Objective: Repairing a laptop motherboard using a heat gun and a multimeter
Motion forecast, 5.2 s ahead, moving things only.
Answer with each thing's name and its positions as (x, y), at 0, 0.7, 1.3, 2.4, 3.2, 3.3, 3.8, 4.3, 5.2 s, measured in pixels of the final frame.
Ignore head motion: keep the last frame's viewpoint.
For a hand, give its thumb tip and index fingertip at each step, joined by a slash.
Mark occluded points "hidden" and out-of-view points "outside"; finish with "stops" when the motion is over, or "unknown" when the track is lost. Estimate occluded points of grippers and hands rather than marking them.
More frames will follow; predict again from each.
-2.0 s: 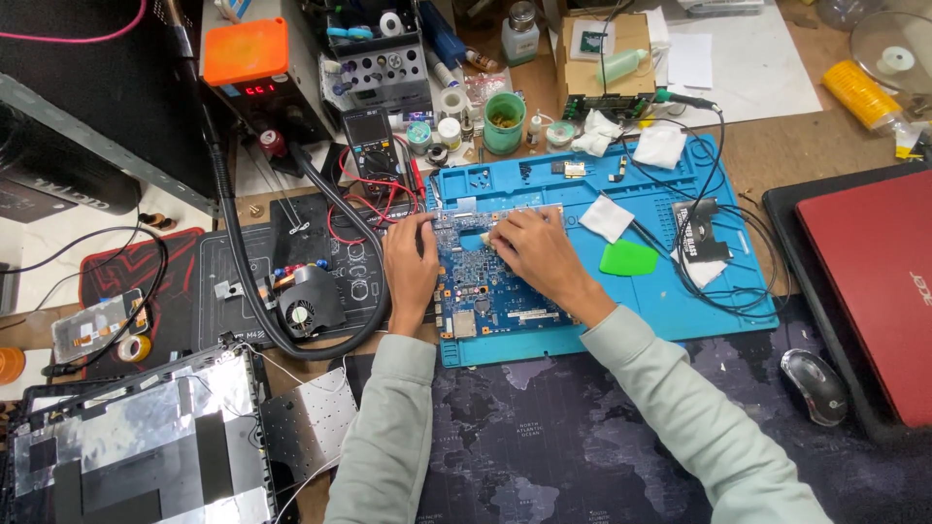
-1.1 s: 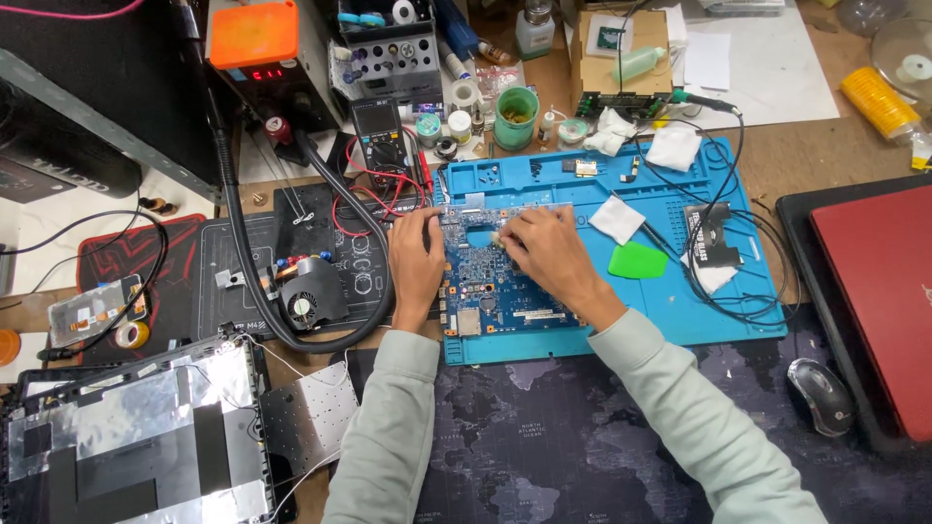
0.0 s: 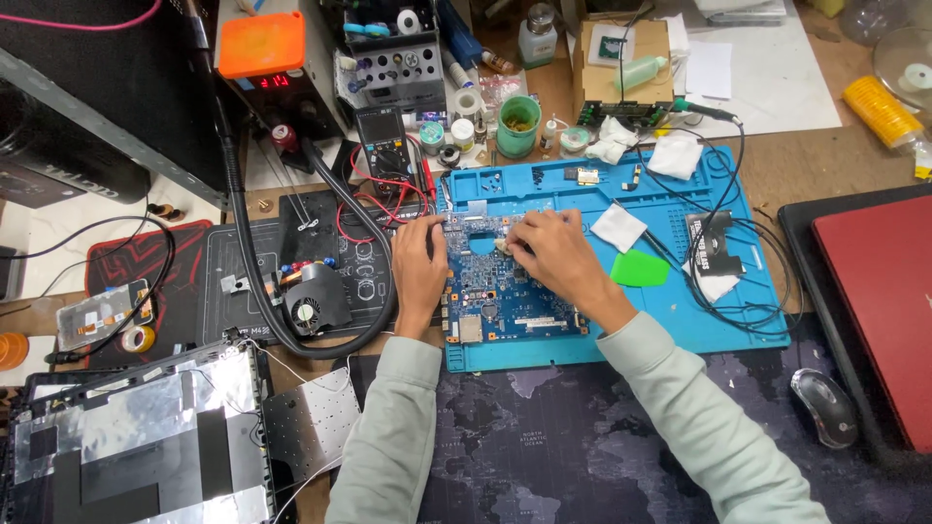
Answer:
small stained cotton wad: (504, 245) (514, 229) (501, 228) (504, 223) (510, 233) (499, 234) (503, 246) stops
right hand: (515, 245)/(515, 246) (523, 231)/(524, 232) (514, 228)/(515, 234) (517, 226)/(517, 231) (524, 234)/(524, 239) (513, 237)/(511, 241) (514, 246)/(513, 246) (505, 247)/(509, 244) (507, 248)/(508, 249)

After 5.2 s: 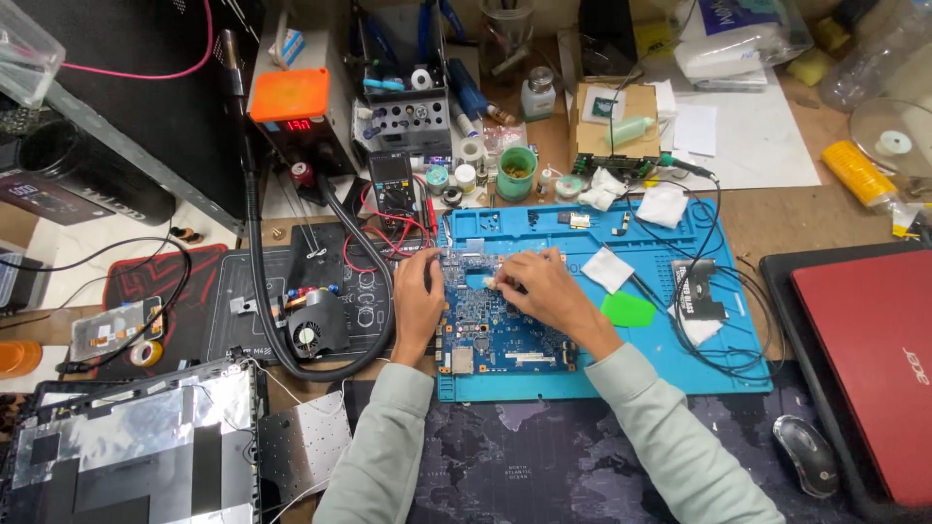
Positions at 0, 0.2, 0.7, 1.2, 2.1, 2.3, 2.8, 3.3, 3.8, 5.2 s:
small stained cotton wad: (491, 282) (493, 269) (497, 280) (494, 287) (491, 269) (498, 276) (521, 265) (537, 269) (494, 275) (499, 270)
left hand: (435, 264)/(443, 253) (439, 266)/(447, 257) (438, 266)/(442, 253) (442, 266)/(445, 255) (477, 273)/(488, 260) (486, 273)/(497, 258) (522, 274)/(517, 274) (469, 265)/(482, 256) (428, 255)/(435, 250) (436, 259)/(443, 257)
right hand: (500, 285)/(502, 285) (502, 268)/(502, 271) (508, 284)/(509, 287) (504, 289)/(505, 290) (501, 275)/(493, 271) (505, 275)/(497, 272) (528, 261)/(518, 256) (540, 272)/(537, 254) (497, 271)/(493, 274) (499, 264)/(500, 266)

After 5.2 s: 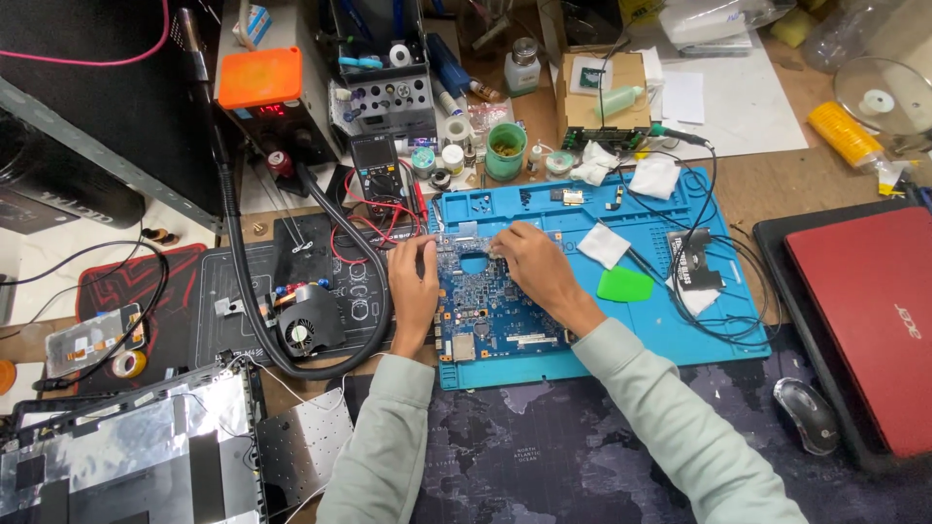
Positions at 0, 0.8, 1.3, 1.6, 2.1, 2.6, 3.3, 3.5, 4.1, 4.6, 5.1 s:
small stained cotton wad: (495, 252) (494, 271) (493, 270) (495, 262) (501, 251) (500, 263) (485, 280) (516, 260) (614, 196) stops
left hand: (430, 244)/(437, 241) (430, 243)/(438, 241) (431, 244)/(437, 240) (431, 244)/(437, 240) (430, 245)/(436, 241) (429, 243)/(436, 240) (433, 246)/(438, 241) (431, 246)/(437, 240) (432, 246)/(439, 240) (432, 245)/(438, 239) (420, 230)/(430, 222)
right hand: (495, 246)/(496, 248) (499, 268)/(500, 272) (496, 263)/(497, 270) (498, 256)/(499, 260) (504, 246)/(508, 253) (503, 258)/(507, 265) (489, 272)/(489, 276) (490, 269)/(491, 274) (623, 196)/(621, 192) (583, 212)/(577, 207) (480, 244)/(495, 255)

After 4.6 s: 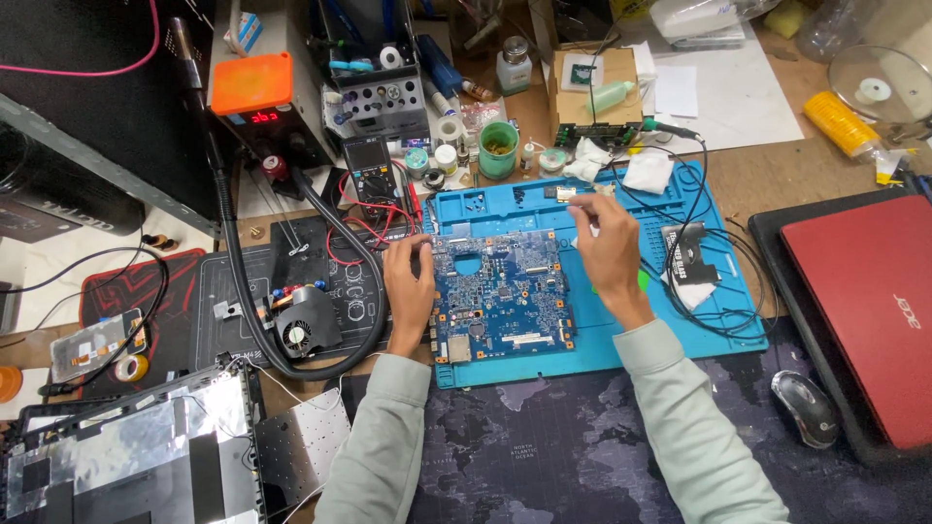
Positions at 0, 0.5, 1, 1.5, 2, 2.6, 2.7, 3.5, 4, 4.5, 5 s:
red multimeter probe: (414, 199) (414, 199) (414, 199) (410, 196) (408, 194) (412, 200) (410, 197) (412, 191) (412, 174) (412, 155) (389, 191)
left hand: (424, 245)/(430, 238) (411, 230)/(421, 221) (373, 219)/(353, 207) (366, 220)/(354, 204) (366, 220)/(353, 202) (365, 219)/(353, 202) (365, 219)/(354, 202) (367, 219)/(358, 203) (366, 219)/(358, 203) (367, 216)/(360, 202) (371, 217)/(371, 204)
right hand: (574, 208)/(568, 203) (471, 242)/(487, 253) (431, 229)/(428, 225) (408, 233)/(401, 220) (399, 236)/(409, 211) (415, 226)/(410, 200) (423, 216)/(413, 195) (408, 204)/(415, 183) (410, 204)/(420, 169) (411, 165)/(414, 153) (389, 212)/(386, 199)

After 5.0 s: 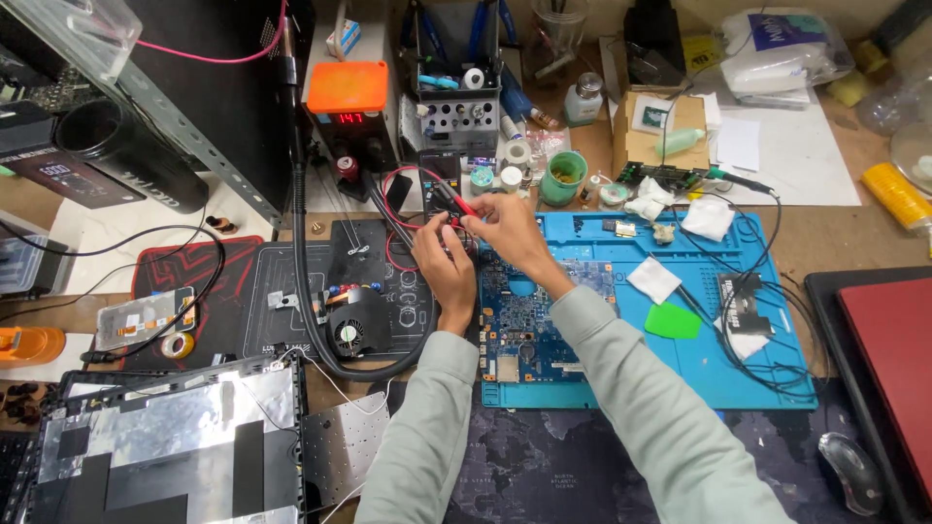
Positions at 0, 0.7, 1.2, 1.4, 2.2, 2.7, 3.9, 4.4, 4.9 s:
red multimeter probe: (462, 204) (529, 284) (577, 282) (581, 287) (614, 287) (609, 274) (597, 283) (598, 283) (587, 297)
black multimeter probe: (441, 208) (511, 287) (538, 314) (535, 315) (489, 291) (504, 264) (499, 269) (505, 272) (516, 286)
left hand: (446, 228)/(446, 215) (524, 285)/(531, 283) (531, 305)/(545, 295) (525, 308)/(542, 302) (499, 290)/(509, 276) (508, 266)/(516, 254) (511, 273)/(515, 262) (512, 277)/(518, 268) (532, 290)/(533, 284)
right hand: (461, 225)/(458, 211) (528, 298)/(522, 279) (571, 294)/(572, 278) (574, 299)/(575, 286) (613, 292)/(609, 284) (608, 283)/(606, 272) (604, 291)/(599, 282) (605, 291)/(600, 280) (592, 300)/(588, 292)

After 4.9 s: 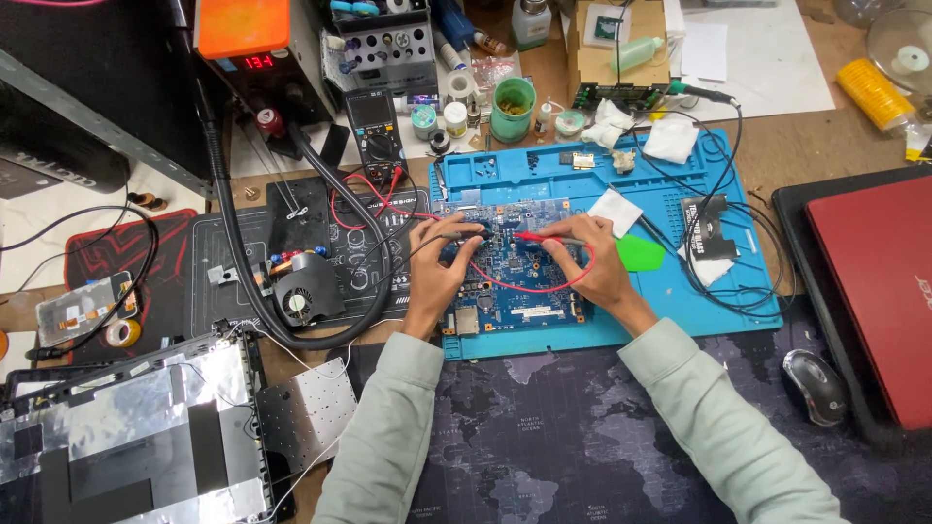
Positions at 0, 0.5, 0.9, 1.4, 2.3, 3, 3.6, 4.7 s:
red multimeter probe: (537, 239) (534, 238) (535, 238) (536, 238) (534, 238) (535, 236) (580, 240) (557, 235)
black multimeter probe: (463, 236) (466, 236) (468, 235) (468, 235) (469, 236) (468, 236) (395, 241) (405, 240)
left hand: (481, 238)/(481, 232) (482, 239)/(482, 232) (482, 239)/(483, 233) (482, 238)/(483, 234) (481, 240)/(483, 234) (480, 238)/(481, 232) (401, 236)/(410, 238) (421, 241)/(429, 250)
right hand: (545, 242)/(540, 234) (542, 243)/(537, 237) (541, 244)/(537, 237) (542, 242)/(538, 235) (543, 242)/(538, 235) (543, 239)/(539, 234) (590, 205)/(581, 230) (558, 235)/(555, 231)

